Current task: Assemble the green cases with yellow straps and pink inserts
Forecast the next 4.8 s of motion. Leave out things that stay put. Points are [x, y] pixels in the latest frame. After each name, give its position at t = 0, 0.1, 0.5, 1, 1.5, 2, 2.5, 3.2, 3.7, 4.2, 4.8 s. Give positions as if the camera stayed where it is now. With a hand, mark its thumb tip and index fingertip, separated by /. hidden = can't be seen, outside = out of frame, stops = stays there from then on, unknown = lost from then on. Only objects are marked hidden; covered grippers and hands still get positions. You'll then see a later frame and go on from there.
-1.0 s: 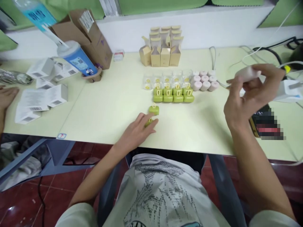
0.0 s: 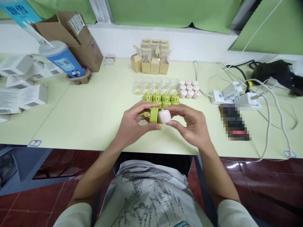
green case with yellow strap: [154, 115] [154, 117] [155, 116] [159, 111] [157, 114] [156, 114] [162, 111] [152, 112] [132, 104] [135, 100] [137, 97]
pink insert: [164, 116] [164, 118] [164, 117] [163, 119] [159, 121] [157, 120] [164, 117] [157, 110] hidden hidden [138, 101]
left hand: [166, 129]/[161, 107] [167, 131]/[162, 108] [166, 131]/[163, 107] [158, 122]/[161, 104] [154, 123]/[161, 112] [154, 122]/[161, 113] [158, 123]/[162, 110] [153, 106]/[158, 106] [135, 107]/[133, 99] [138, 107]/[136, 95] [138, 98]/[135, 95]
right hand: [164, 125]/[164, 110] [164, 125]/[164, 112] [163, 121]/[164, 112] [159, 123]/[151, 116] [157, 123]/[151, 119] [160, 121]/[152, 118] [159, 119]/[154, 112] [154, 130]/[154, 127] unknown

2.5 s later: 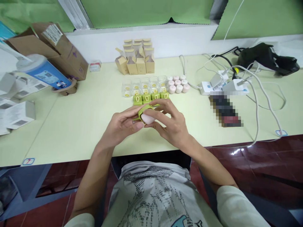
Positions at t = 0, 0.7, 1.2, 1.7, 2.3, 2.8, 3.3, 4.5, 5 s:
green case with yellow strap: [145, 112] [132, 114] [121, 107] [123, 103] [124, 100] stops
pink insert: [148, 117] [136, 112] hidden hidden [126, 104] stops
left hand: [145, 123]/[149, 109] [138, 107]/[146, 106] [126, 110]/[123, 103] [130, 110]/[126, 98] [128, 101]/[124, 97] [128, 101]/[125, 97] [128, 100]/[126, 97] [120, 90]/[120, 84] [123, 99]/[125, 97]
right hand: [147, 119]/[140, 113] [143, 131]/[144, 127] unknown

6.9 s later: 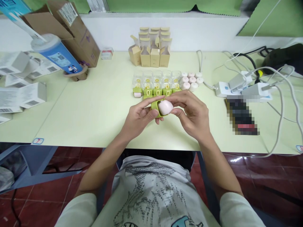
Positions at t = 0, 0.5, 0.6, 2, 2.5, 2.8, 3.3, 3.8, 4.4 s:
green case with yellow strap: [157, 108] [151, 104] [150, 104] [163, 106] [163, 105] [158, 108] [132, 107] [135, 103] [138, 98]
pink insert: [166, 107] [159, 104] [156, 102] [155, 106] [155, 104] [151, 108] [128, 110] hidden hidden
left hand: [161, 111]/[166, 99] [161, 111]/[158, 97] [162, 113]/[155, 97] [164, 111]/[159, 98] [164, 114]/[160, 96] [166, 120]/[162, 99] [139, 111]/[135, 101] [136, 108]/[133, 105] [136, 101]/[135, 101]
right hand: [169, 111]/[163, 102] [162, 112]/[164, 101] [161, 111]/[160, 98] [156, 117]/[157, 96] [159, 116]/[164, 99] [162, 112]/[167, 113] [165, 106]/[166, 110] [165, 108]/[164, 112] [164, 108]/[163, 112]

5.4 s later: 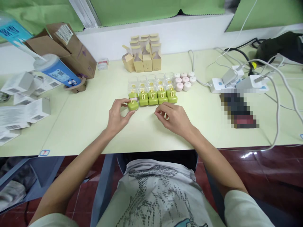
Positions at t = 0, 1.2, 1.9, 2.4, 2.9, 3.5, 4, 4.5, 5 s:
green case with yellow strap: [134, 106] [141, 126] [141, 126] [141, 126] [141, 126] [141, 127] [133, 112] [131, 105] [135, 103]
left hand: [137, 111]/[130, 102] [135, 102]/[132, 95] [137, 103]/[133, 94] [138, 103]/[133, 95] [134, 99]/[133, 94] [133, 98]/[130, 94] [133, 113]/[136, 102] [138, 108]/[129, 105] [143, 106]/[132, 103]
right hand: [157, 111]/[157, 115] [140, 130]/[139, 121] [140, 130]/[139, 122] [140, 130]/[140, 122] [140, 131]/[140, 122] [140, 133]/[137, 123] [136, 113]/[129, 110] [161, 128]/[156, 126] [161, 130]/[159, 131]

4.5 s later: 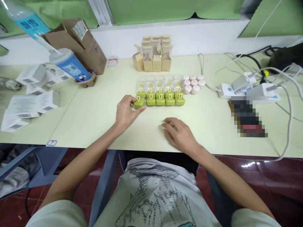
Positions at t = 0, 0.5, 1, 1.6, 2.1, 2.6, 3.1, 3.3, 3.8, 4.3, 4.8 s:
green case with yellow strap: [151, 102] [151, 102] [151, 102] [151, 101] [151, 113] [151, 118] [141, 130] [130, 125] [143, 118] [141, 119] [145, 101]
green case with yellow strap: [151, 95] [151, 95] [151, 95] [149, 95] [150, 101] [151, 110] [153, 118] stops
green case with yellow strap: [160, 95] [160, 95] [160, 95] [160, 96] [159, 97] [160, 110] [163, 120] stops
green case with yellow strap: [160, 102] [160, 102] [160, 102] [161, 102] [161, 102] [162, 118] [178, 125] [177, 115] [174, 118] stops
left hand: [145, 107]/[136, 103] [150, 105]/[140, 101] [148, 109]/[145, 96] [148, 114]/[142, 90] [154, 120]/[152, 104] [155, 125]/[156, 111] [144, 137]/[148, 131] [135, 128]/[138, 122] [150, 122]/[150, 114] [142, 123]/[143, 120] [153, 115]/[149, 91]
right hand: [166, 129]/[162, 126] [167, 131]/[164, 132] [167, 131]/[162, 131] [155, 105]/[148, 97] [156, 107]/[157, 96] [163, 120]/[158, 109] [177, 129]/[175, 123] [178, 119]/[170, 109] [168, 122]/[165, 116] [194, 93]/[197, 85] [196, 93]/[203, 81]

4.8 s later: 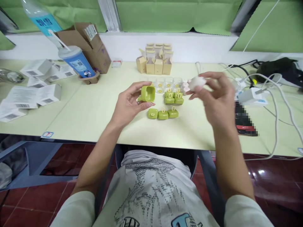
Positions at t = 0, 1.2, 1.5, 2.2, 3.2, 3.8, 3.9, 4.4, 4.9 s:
green case with yellow strap: [148, 94] [156, 103] [160, 98] [159, 98] [162, 99] [158, 102] [159, 102] [157, 104] [159, 108]
pink insert: [197, 83] [162, 103] [165, 103] [163, 104] [163, 106] [164, 104] [165, 105] [163, 105] [166, 109]
left hand: [155, 106]/[152, 85] [165, 114]/[159, 92] [164, 110]/[160, 92] [164, 105]/[158, 93] [164, 106]/[162, 95] [163, 108]/[164, 95] [162, 108]/[164, 96] stops
right hand: [195, 87]/[201, 78] [162, 110]/[153, 99] [162, 110]/[158, 100] [158, 111]/[158, 100] [161, 113]/[156, 100] [156, 110]/[155, 99] [157, 109]/[156, 99] [158, 110]/[153, 100] [162, 111]/[152, 101]

